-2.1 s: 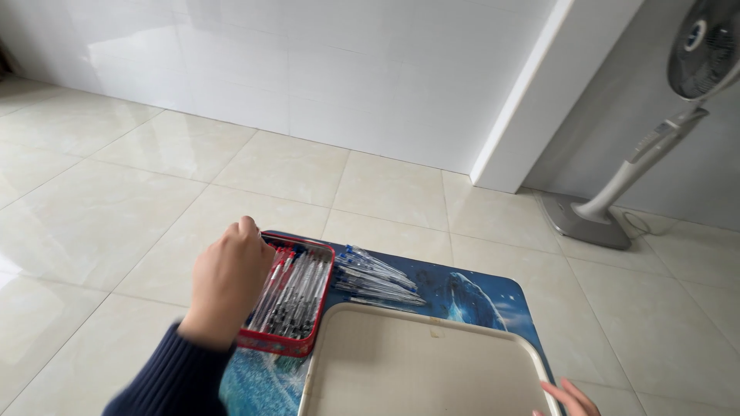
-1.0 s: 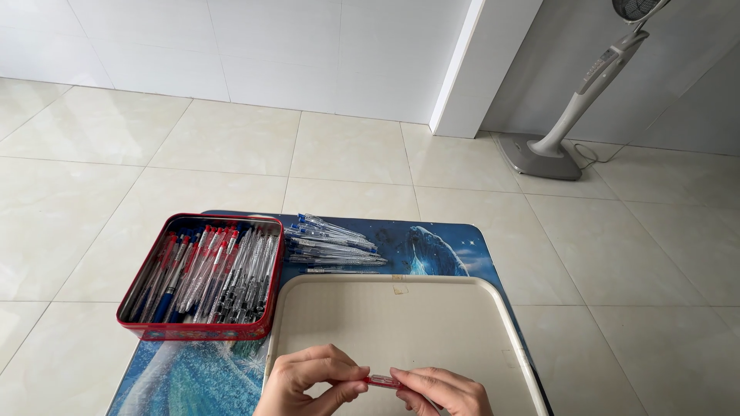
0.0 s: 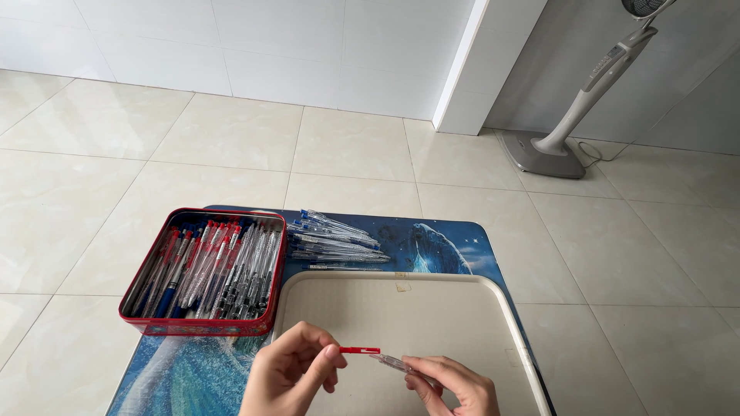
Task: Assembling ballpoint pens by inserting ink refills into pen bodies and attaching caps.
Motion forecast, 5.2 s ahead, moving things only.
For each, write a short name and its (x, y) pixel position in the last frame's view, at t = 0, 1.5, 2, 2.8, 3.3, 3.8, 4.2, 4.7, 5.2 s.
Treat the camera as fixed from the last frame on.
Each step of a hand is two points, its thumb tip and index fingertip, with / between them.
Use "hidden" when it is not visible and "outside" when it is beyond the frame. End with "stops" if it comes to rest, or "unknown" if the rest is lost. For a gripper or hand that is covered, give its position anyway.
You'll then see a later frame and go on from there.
clear pen barrel: (410, 371) (394, 406) (491, 290) (512, 366) (518, 376) stops
red pen cap: (360, 350) (335, 302) stops
thin ink refill: hidden (374, 396) outside outside hidden hidden hidden hidden hidden
clear pen barrel: hidden hidden hidden hidden hidden hidden (189, 257) (393, 385) (409, 387)
red pen cap: hidden hidden hidden hidden hidden hidden hidden (394, 363) (377, 379)
left hand: (340, 349)/(339, 359) (363, 406)/(367, 389) outside/(344, 414) outside outside (203, 273)/(187, 282) (183, 276)/(182, 285) (382, 399)/(378, 410) (356, 389)/(358, 361)
right hand: (406, 381)/(400, 362) (410, 407)/(391, 393) (481, 300)/(481, 304) (513, 384)/(519, 364) (529, 389)/(548, 357) (433, 385)/(435, 351) (427, 385)/(425, 359) (385, 389)/(377, 370) (395, 389)/(391, 357)

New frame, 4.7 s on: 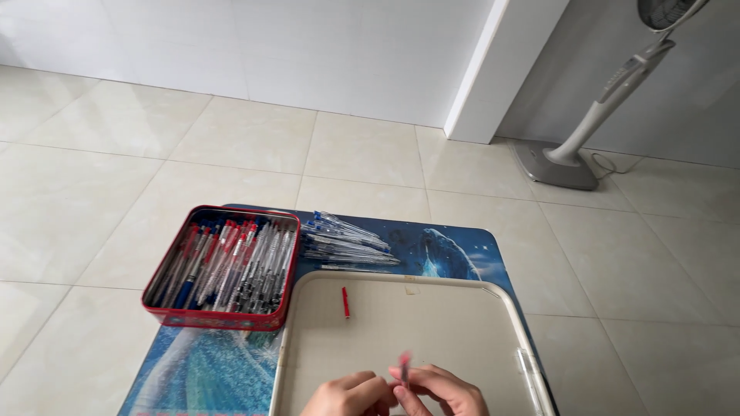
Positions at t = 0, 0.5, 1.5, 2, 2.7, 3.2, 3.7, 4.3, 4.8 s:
clear pen barrel: (402, 387) (421, 383) (424, 389) (420, 380) (427, 361) (427, 361) outside (497, 287) (526, 342)
red pen cap: (405, 365) (388, 379) (383, 387) (356, 367) (339, 298) stops
thin ink refill: hidden hidden hidden hidden (392, 367) (354, 387) outside (354, 413) outside
left hand: (392, 400)/(387, 410) (368, 387)/(370, 360) (368, 389)/(363, 390) (334, 363)/(332, 376) (381, 387)/(385, 362) (360, 398)/(363, 391) outside outside outside
right hand: (395, 390)/(387, 371) (404, 391)/(402, 358) (395, 396)/(399, 380) (410, 386)/(408, 376) (430, 363)/(414, 369) (430, 361)/(420, 367) outside (493, 298)/(505, 313) (540, 351)/(531, 343)

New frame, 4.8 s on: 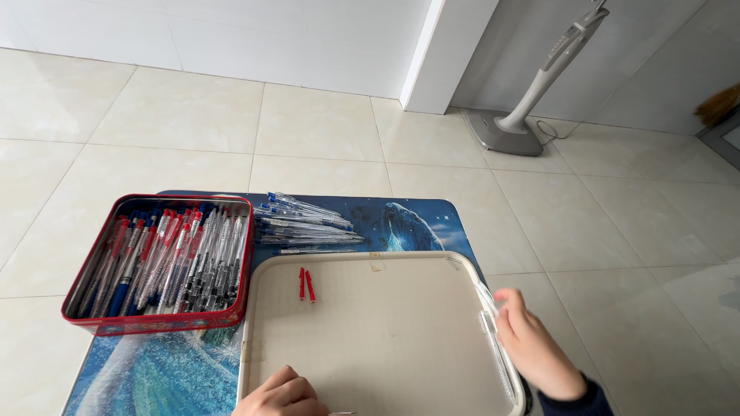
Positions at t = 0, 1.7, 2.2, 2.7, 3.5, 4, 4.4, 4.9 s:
clear pen barrel: (490, 306) (497, 352) stops
thin ink refill: (332, 413) outside outside hidden hidden hidden hidden hidden
clear pen barrel: hidden hidden hidden hidden (200, 246) (375, 372) (391, 379) (394, 379)
red pen cap: hidden hidden hidden hidden (189, 211) (337, 364) (352, 378) (360, 379)
right hand: (502, 312)/(493, 306) (384, 363)/(388, 373) (389, 364)/(393, 375) (384, 365)/(386, 374) (389, 362)/(390, 376) (377, 380)/(369, 360) (369, 389)/(370, 354) (373, 381)/(373, 361)

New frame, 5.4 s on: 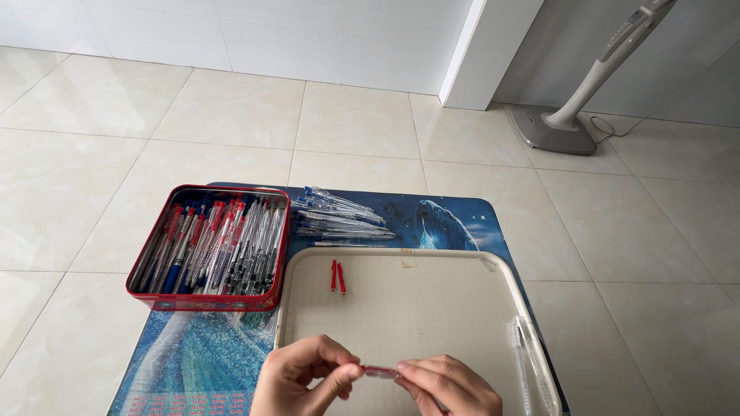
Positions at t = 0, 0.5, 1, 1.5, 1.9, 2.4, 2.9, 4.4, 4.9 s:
clear pen barrel: (416, 378) (431, 352) (423, 347) (438, 347) (457, 350) (503, 268) (539, 281) (520, 357) (520, 357)
red pen cap: (379, 371) (322, 285) (323, 275) stops
thin ink refill: hidden hidden (377, 352) (374, 350) (371, 361) (351, 378) (341, 392) (354, 407) (354, 407)
left hand: (360, 367)/(353, 370) (317, 298)/(314, 307) (352, 363)/(367, 333) (343, 361)/(350, 352) (345, 367)/(352, 360) (331, 385)/(337, 376) (326, 397)/(329, 387) (219, 252)/(206, 264) (372, 371)/(374, 377)
right hand: (394, 378)/(398, 364) (429, 355)/(420, 346) (425, 342)/(399, 353) (451, 344)/(430, 348) (445, 359)/(441, 345) (488, 282)/(497, 292) (539, 295)/(541, 303) (404, 359)/(407, 343) (391, 375)/(389, 345)

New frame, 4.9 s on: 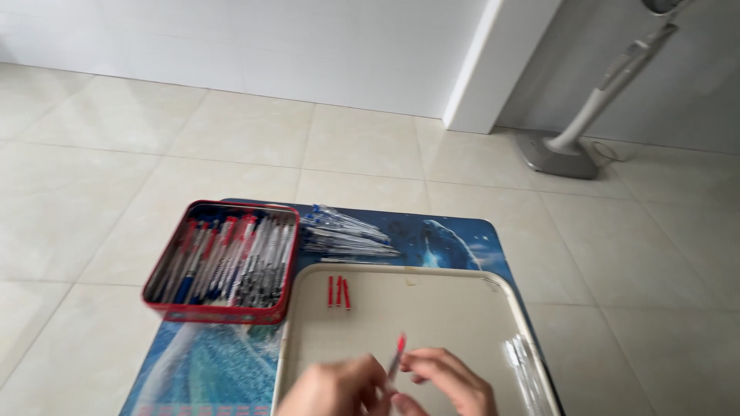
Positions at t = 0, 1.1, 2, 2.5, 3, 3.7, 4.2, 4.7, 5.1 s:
clear pen barrel: (390, 379) (433, 382) (434, 372) (426, 367) (418, 358) (425, 385) (511, 293) (535, 345) (519, 370)
red pen cap: (400, 347) (400, 386) (357, 366) (320, 293) stops
thin ink refill: hidden hidden hidden hidden (382, 377) (386, 382) (357, 370) (351, 383) (353, 390)
left hand: (376, 387)/(377, 394) (386, 388)/(385, 383) (334, 363)/(325, 383) (312, 317)/(313, 323) (371, 389)/(380, 371) (357, 383)/(367, 376) (340, 376)/(343, 373) (335, 381)/(341, 378) (335, 386)/(341, 385)
right hand: (395, 391)/(393, 361) (409, 401)/(406, 377) (420, 384)/(418, 367) (421, 370)/(410, 355) (416, 362)/(390, 369) (430, 391)/(423, 385) (499, 299)/(504, 308) (542, 357)/(542, 330) (520, 380)/(527, 369)

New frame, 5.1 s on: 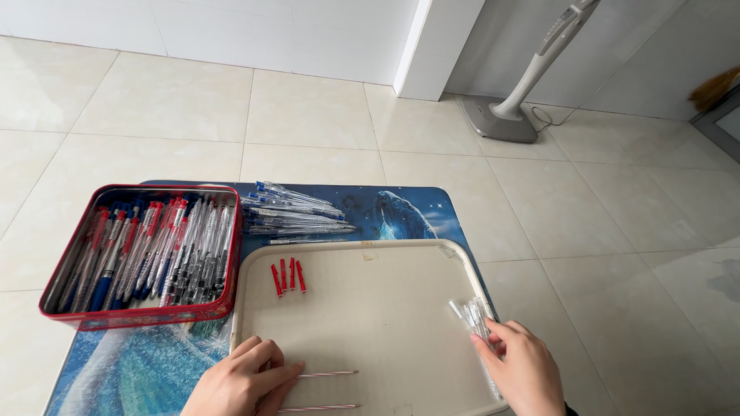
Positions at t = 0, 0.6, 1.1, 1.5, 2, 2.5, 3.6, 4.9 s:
clear pen barrel: (476, 332) (460, 346) stops
thin ink refill: (314, 374) (306, 405) outside hidden hidden hidden hidden hidden
clear pen barrel: hidden hidden hidden hidden (158, 218) (370, 370) (377, 371) (367, 354)
red pen cap: hidden hidden hidden hidden (159, 196) (329, 356) (340, 366) (262, 280)
left hand: (295, 375)/(301, 372) (273, 413)/(294, 413) (198, 319)/(202, 318) (159, 233)/(158, 233) (158, 221)/(145, 224) (347, 367)/(345, 360) (324, 371)/(323, 364) (271, 304)/(260, 314)
right hand: (477, 339)/(482, 327) (361, 385)/(355, 373) (347, 383)/(344, 384) (356, 366)/(350, 373) (361, 362)/(353, 368) (356, 371)/(340, 353) (363, 370)/(344, 353) (376, 349)/(356, 347)

